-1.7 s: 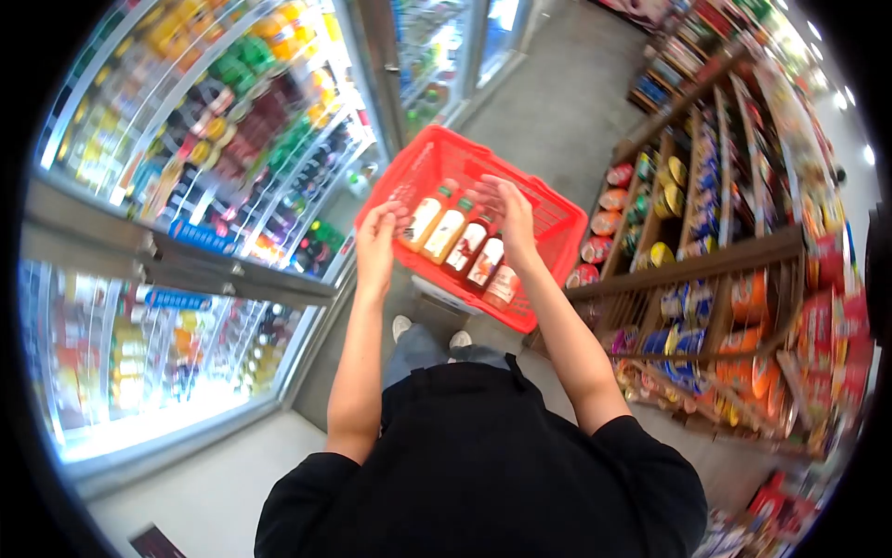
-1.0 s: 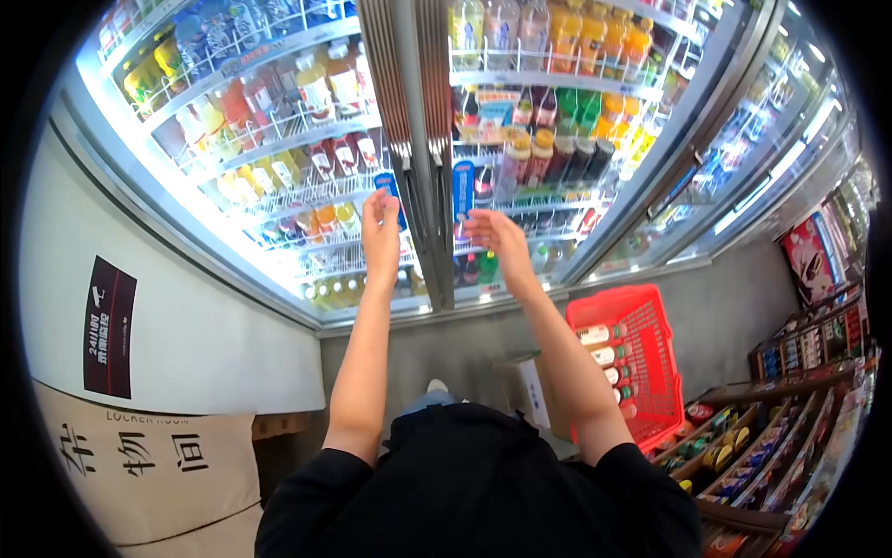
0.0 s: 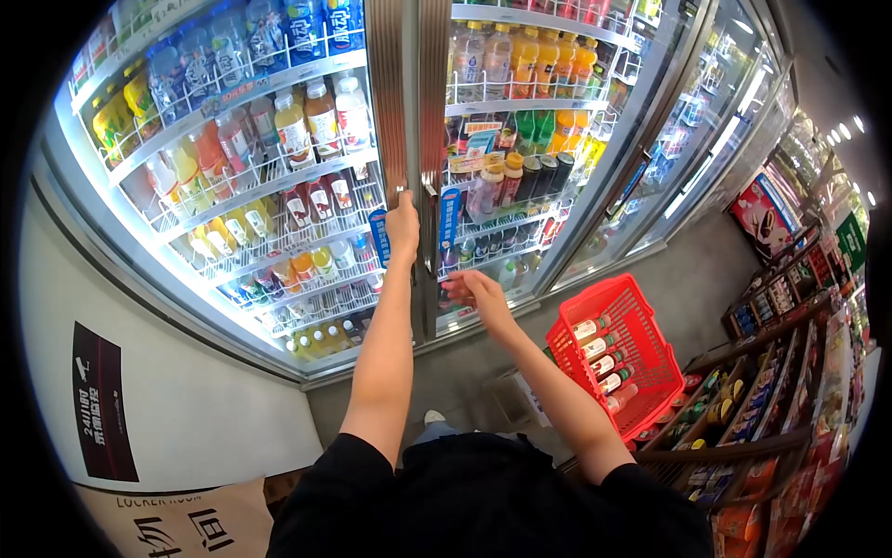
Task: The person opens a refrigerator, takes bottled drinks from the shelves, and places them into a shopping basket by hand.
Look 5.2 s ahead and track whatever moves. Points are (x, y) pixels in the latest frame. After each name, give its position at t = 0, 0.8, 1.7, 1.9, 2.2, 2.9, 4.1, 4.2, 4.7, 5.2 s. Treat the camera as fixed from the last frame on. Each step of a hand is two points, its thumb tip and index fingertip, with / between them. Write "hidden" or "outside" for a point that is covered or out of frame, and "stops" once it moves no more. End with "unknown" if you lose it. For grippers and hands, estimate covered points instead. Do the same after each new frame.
glass refrigerator door: (254, 188) (245, 262) (162, 381) (129, 398) (112, 414) stops
left hand: (407, 191)/(414, 220) (419, 364)/(430, 383) (345, 410)/(335, 392) (275, 349)/(273, 336) (229, 332)/(234, 322) (178, 298)/(185, 292) (132, 203)/(150, 188) (133, 200)/(150, 186) (140, 188)/(162, 180) (142, 193)/(146, 179)
right hand: (468, 275)/(451, 277) (482, 330)/(455, 328) (393, 509)/(372, 511) (370, 496)/(352, 492) (325, 398)/(311, 394) (256, 266)/(248, 262) (170, 178)/(172, 177) (165, 178)/(169, 176) (170, 188)/(170, 184) (170, 201)/(167, 182)

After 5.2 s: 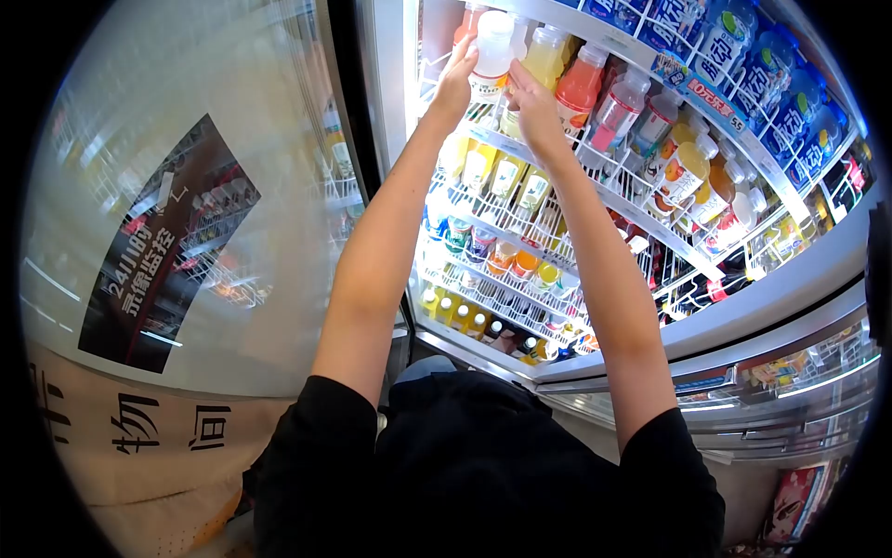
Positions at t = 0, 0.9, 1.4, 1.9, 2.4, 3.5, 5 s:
cloudy white C100 drink bottle: (489, 64) (570, 163) (683, 315) (692, 413) (658, 501) outside (674, 513)
left hand: (473, 45)/(481, 34) (541, 103)/(567, 114) (667, 307)/(672, 287) (693, 410)/(691, 383) (653, 521)/(661, 488) outside (682, 522)/(687, 514)
right hand: (511, 101)/(511, 68) (555, 218)/(610, 140) (679, 360)/(713, 303) (703, 449)/(720, 403) (662, 532)/(679, 498) outside (676, 523)/(680, 520)

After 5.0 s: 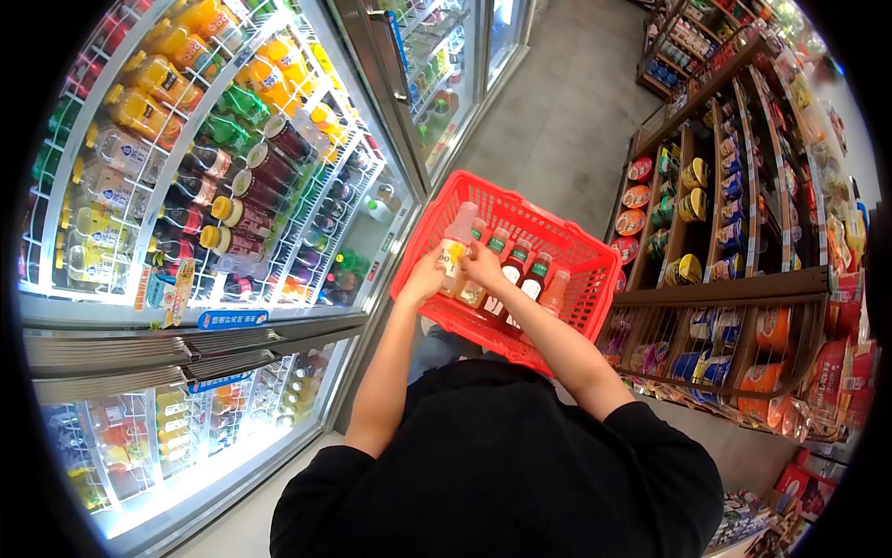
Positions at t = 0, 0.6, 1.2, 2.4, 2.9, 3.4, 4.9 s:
glass refrigerator door: (174, 432) (174, 432) (174, 432) (161, 413) (204, 451) (232, 506) outside
left hand: (445, 268)/(447, 246) (412, 282)/(415, 267) (230, 398)/(221, 386) (188, 392)/(211, 411) (266, 496)/(295, 504) outside (217, 557)/(209, 546)
right hand: (462, 256)/(468, 238) (492, 243)/(480, 236) (269, 328)/(261, 329) (243, 399)/(240, 400) (286, 449)/(280, 451) (334, 548)/(331, 542) (262, 532)/(261, 531)

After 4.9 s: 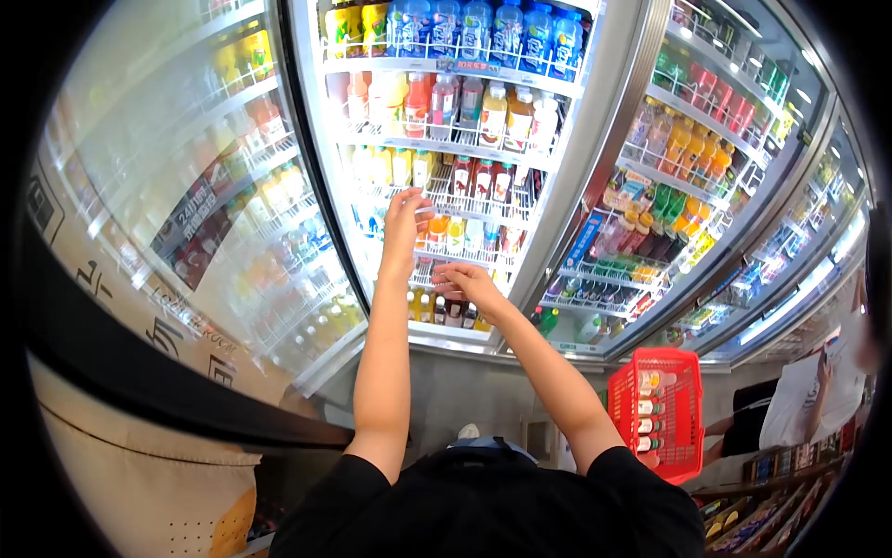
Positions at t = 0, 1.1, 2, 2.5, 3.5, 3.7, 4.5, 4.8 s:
pale yellow C100 drink bottle: (392, 102) (392, 102) (390, 103) (392, 91) (532, 186) (561, 211) (595, 310) (639, 347)
left hand: (416, 198)/(421, 191) (375, 109)/(380, 110) (378, 100)/(381, 97) (381, 92)/(380, 84) (515, 184)/(518, 173) (543, 207)/(546, 195) (584, 302)/(590, 289) (630, 345)/(639, 328)
right hand: (450, 270)/(437, 269) (432, 120)/(424, 121) (395, 102)/(396, 104) (407, 110)/(406, 93) (540, 211)/(551, 181) (567, 235)/(583, 204) (584, 335)/(617, 313) (624, 368)/(659, 355)

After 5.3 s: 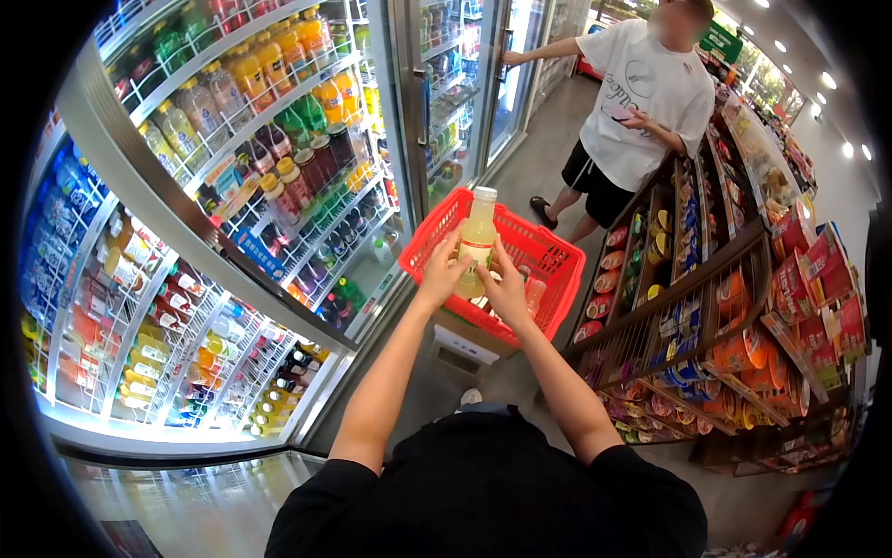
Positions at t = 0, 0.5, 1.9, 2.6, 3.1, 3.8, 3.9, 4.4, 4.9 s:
glass refrigerator door: (188, 502) (188, 502) (188, 502) (188, 502) (125, 365) (141, 382) (150, 395) (198, 505) outside
pale yellow C100 drink bottle: (475, 244) (485, 251) (466, 262) stops
left hand: (470, 256)/(463, 224) (478, 256)/(471, 241) (464, 266)/(466, 261) (332, 279)/(330, 270) (205, 272)/(222, 280) (217, 298)/(243, 314) (228, 323)/(254, 339) (293, 535)/(331, 533) outside
right hand: (478, 268)/(500, 235) (485, 266)/(498, 241) (467, 279)/(471, 265) (386, 250)/(380, 247) (296, 313)/(290, 313) (331, 336)/(324, 340) (336, 336)/(329, 341) (296, 400)/(294, 406) (234, 450)/(233, 449)

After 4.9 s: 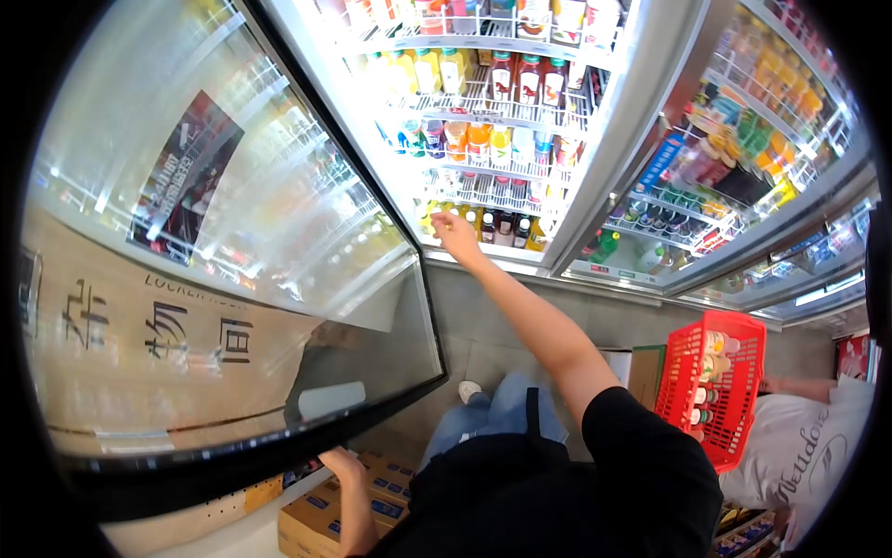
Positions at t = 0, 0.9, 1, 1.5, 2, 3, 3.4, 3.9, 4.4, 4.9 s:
glass refrigerator door: (230, 251) (301, 208) stops
clear bottle with green label: (413, 138) (408, 134) (408, 133) (408, 135) (412, 143) (765, 391) (802, 430) (828, 456) hidden hidden
left hand: (311, 433)/(320, 420) (403, 174)/(404, 169) (405, 167)/(401, 163) (419, 155)/(394, 147) (425, 160)/(411, 152) (670, 338)/(682, 323) (667, 318)/(668, 314) (625, 241)/(627, 239) (553, 209)/(563, 212) (428, 196)/(444, 194)
right hand: (436, 223)/(433, 220) (406, 120)/(410, 113) (405, 119)/(410, 115) (415, 139)/(412, 125) (415, 149)/(416, 133) (728, 405)/(739, 394) (773, 439)/(775, 432) (766, 396)/(769, 380) (687, 301)/(675, 285) (589, 204)/(567, 200)

